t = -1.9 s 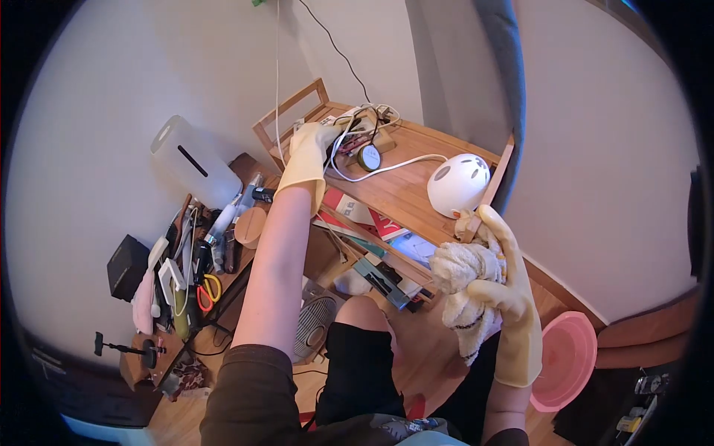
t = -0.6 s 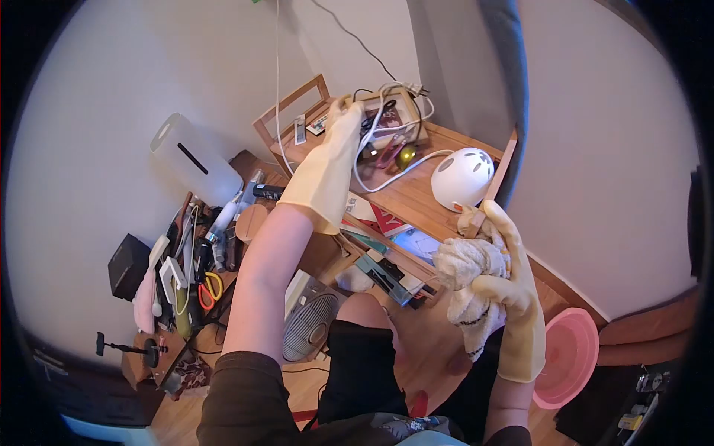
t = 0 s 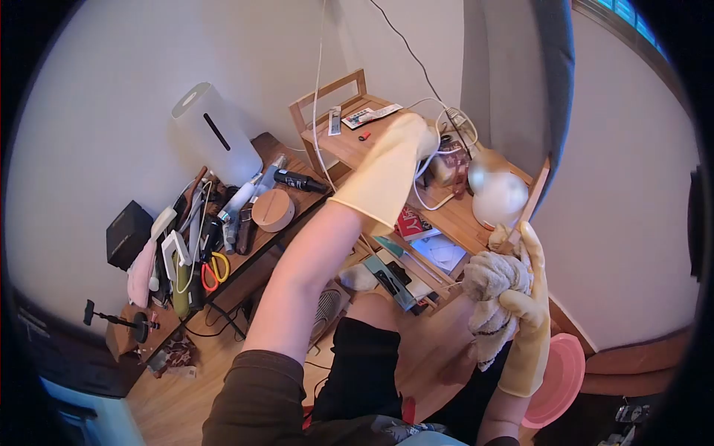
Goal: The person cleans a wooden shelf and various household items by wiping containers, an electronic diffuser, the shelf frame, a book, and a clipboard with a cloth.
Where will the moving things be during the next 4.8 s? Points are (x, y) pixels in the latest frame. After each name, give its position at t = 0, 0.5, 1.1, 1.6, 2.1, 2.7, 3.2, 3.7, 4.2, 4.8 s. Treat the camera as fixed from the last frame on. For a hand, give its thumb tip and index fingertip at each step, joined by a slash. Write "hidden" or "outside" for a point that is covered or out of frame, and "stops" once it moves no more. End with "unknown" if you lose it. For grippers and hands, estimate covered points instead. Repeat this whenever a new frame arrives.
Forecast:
off-white cleaning cloth: (494, 295) (494, 291) (499, 290) (497, 293) (497, 293) (501, 293) (504, 295) (543, 288) (550, 272) (571, 277)
white remote with colorful buttons: (357, 117) hidden hidden hidden (470, 163) (471, 169) stops
white and red ointment tube: (382, 113) (382, 113) (394, 107) (404, 107) (404, 107) (400, 102) (407, 59) (559, 248) (524, 257) (543, 262)
left hand: (431, 131)/(413, 137) (369, 102)/(353, 102) (379, 119)/(368, 115) (387, 109)/(376, 110) (471, 129)/(457, 124) (396, 109)/(382, 110) (406, 89)/(394, 95) (525, 279)/(530, 243) (510, 295)/(507, 287) (513, 270)/(532, 296)
right hand: (507, 305)/(519, 225) (508, 303)/(520, 226) (506, 306)/(519, 228) (506, 304)/(518, 229) (505, 306)/(519, 227) (503, 306)/(517, 229) (520, 302)/(521, 237) (553, 270)/(555, 244) (563, 271)/(545, 261) (584, 262)/(563, 258)

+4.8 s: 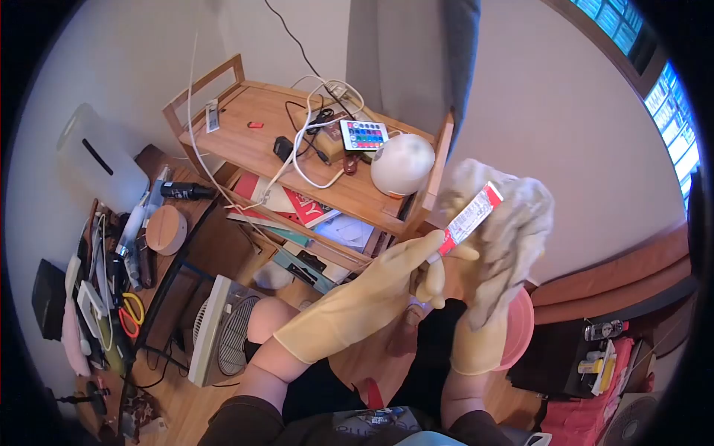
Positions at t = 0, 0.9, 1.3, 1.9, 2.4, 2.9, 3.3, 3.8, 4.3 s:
off-white cleaning cloth: (504, 229) (510, 228) (532, 228) (526, 224) (512, 224) (511, 224) (509, 210) (442, 127) (433, 126)
white and red ointment tube: (469, 220) (465, 261) (459, 238) (452, 225) (317, 178) (347, 187) stops
left hand: (436, 236)/(464, 258) (455, 272)/(448, 280) (447, 255)/(440, 242) (438, 240)/(438, 226) (311, 181)/(300, 190) (350, 205)/(330, 184) (257, 165)/(264, 180) (255, 124)/(255, 119) (257, 108)/(255, 106)
right hand: (516, 211)/(489, 211) (540, 232)/(523, 205) (531, 244)/(531, 217) (502, 219)/(532, 203) (496, 217)/(524, 202) (497, 220)/(524, 201) (497, 204)/(532, 179) (408, 137)/(447, 97) (405, 137)/(463, 88)

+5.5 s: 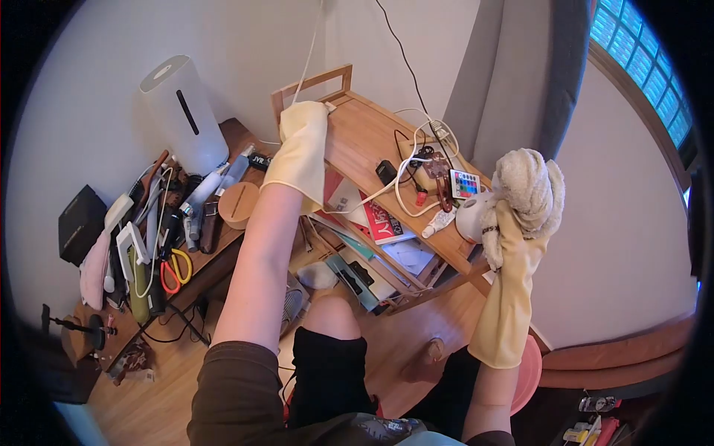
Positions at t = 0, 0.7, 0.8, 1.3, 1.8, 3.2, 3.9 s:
small flat blister packet: (328, 107) (337, 121) (336, 124) (322, 108) (324, 110) (321, 119) (322, 121)
left hand: (317, 104)/(311, 113) (320, 122)/(315, 120) (323, 130)/(319, 125) (316, 105)/(319, 110) (314, 108)/(313, 109) (313, 113)/(319, 114) (317, 113)/(321, 114)

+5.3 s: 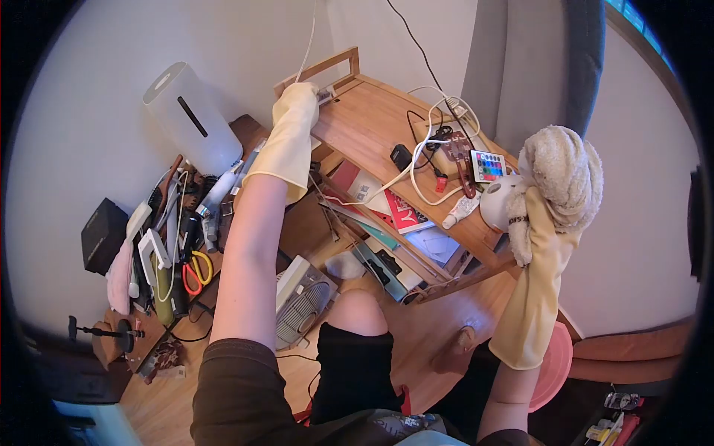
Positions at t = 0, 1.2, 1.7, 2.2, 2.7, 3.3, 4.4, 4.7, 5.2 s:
off-white cleaning cloth: (558, 178) (559, 181) (559, 181) (554, 179) (370, 52) (384, 96) (310, 97) (289, 109) (269, 131)
small flat blister packet: (325, 95) (387, 123) (381, 122) (311, 103) (326, 164) (325, 165) (359, 165) (350, 166) (346, 169)
left hand: (310, 97)/(306, 98) (377, 129)/(375, 132) (369, 130)/(365, 132) (320, 123)/(318, 115) (328, 181)/(332, 175) (325, 179)/(331, 176) (353, 173)/(363, 170) (349, 173)/(355, 170) (343, 178)/(351, 172)
right hand: (533, 187)/(552, 163) (533, 185)/(562, 162) (529, 188)/(562, 161) (527, 186)/(568, 152) (354, 74)/(384, 27) (390, 98)/(402, 83) (315, 97)/(317, 91) (305, 125)/(298, 115) (288, 130)/(276, 130)

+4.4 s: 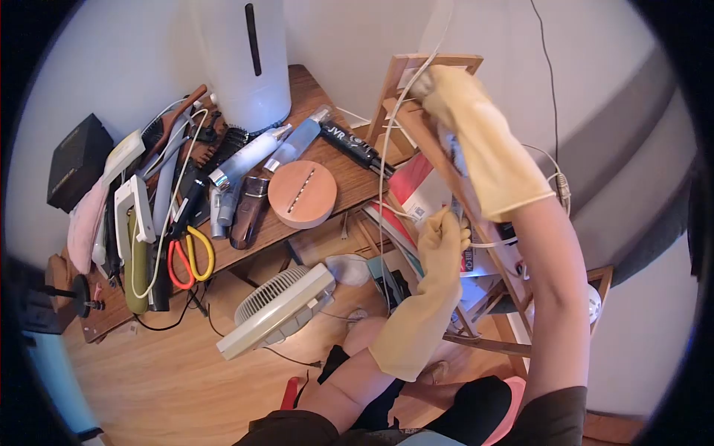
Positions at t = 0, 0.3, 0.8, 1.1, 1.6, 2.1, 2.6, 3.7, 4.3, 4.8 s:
off-white cleaning cloth: (427, 91) (413, 99) (376, 115) (451, 184) (505, 198) (478, 86) (455, 82) (417, 72) (417, 106) (440, 143)
small flat blister packet: (456, 204) (451, 203) (443, 203) (438, 200) (428, 195) (434, 195) (451, 203) (433, 198) (429, 197) (422, 200)
long white cable: (392, 117) (392, 117) (392, 117) (392, 117) (392, 117) (392, 117) (392, 117) (392, 117) (392, 117) (396, 165)
left hand: (450, 212)/(455, 209) (448, 212)/(457, 212) (438, 214)/(446, 208) (415, 208)/(422, 200) (425, 217)/(430, 206) (430, 208)/(433, 205) (446, 211)/(455, 201) (428, 215)/(437, 206) (424, 212)/(430, 206) (418, 212)/(424, 213)
right hand: (438, 97)/(436, 89) (428, 131)/(419, 112) (405, 127)/(387, 118) (471, 215)/(460, 193) (530, 216)/(524, 169) (479, 63)/(479, 52) (448, 62)/(463, 42) (409, 111)/(402, 83) (424, 97)/(418, 77) (436, 116)/(440, 108)

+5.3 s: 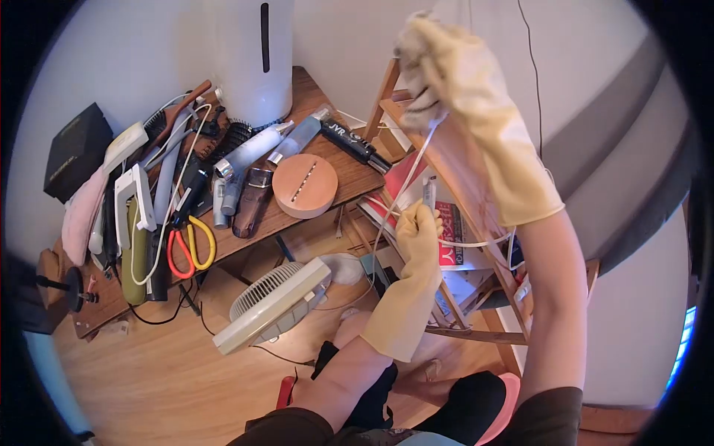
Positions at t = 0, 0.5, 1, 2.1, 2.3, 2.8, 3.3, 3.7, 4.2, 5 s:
off-white cleaning cloth: (418, 76) (456, 84) (514, 103) (500, 121) (600, 151) (569, 355) (535, 363) (539, 369) (543, 368) (544, 390)
small flat blister packet: (430, 193) (429, 194) (427, 187) (422, 171) (431, 172) (456, 174) (463, 151) stops
red and white paperback book: (452, 237) (452, 237) (452, 237) (452, 237) (452, 237) (452, 237) (452, 237) (452, 237) (445, 261) (445, 327)
long white cable: (424, 145) (427, 138) (424, 136) (425, 96) stops
left hand: (424, 204)/(430, 202) (423, 205)/(427, 200) (416, 189)/(405, 178) (422, 192)/(409, 174) (431, 195)/(422, 179) (464, 197)/(454, 181) (507, 212)/(504, 204) (476, 284)/(477, 283) (483, 263)/(486, 250) (461, 305)/(459, 296)
right hand: (436, 62)/(419, 44) (468, 69)/(470, 51) (522, 78)/(531, 79) (534, 108)/(528, 91) (644, 147)/(630, 129) (575, 363)/(579, 348) (522, 357)/(533, 345) (537, 363)/(543, 352) (552, 358)/(544, 351) (560, 375)/(542, 381)

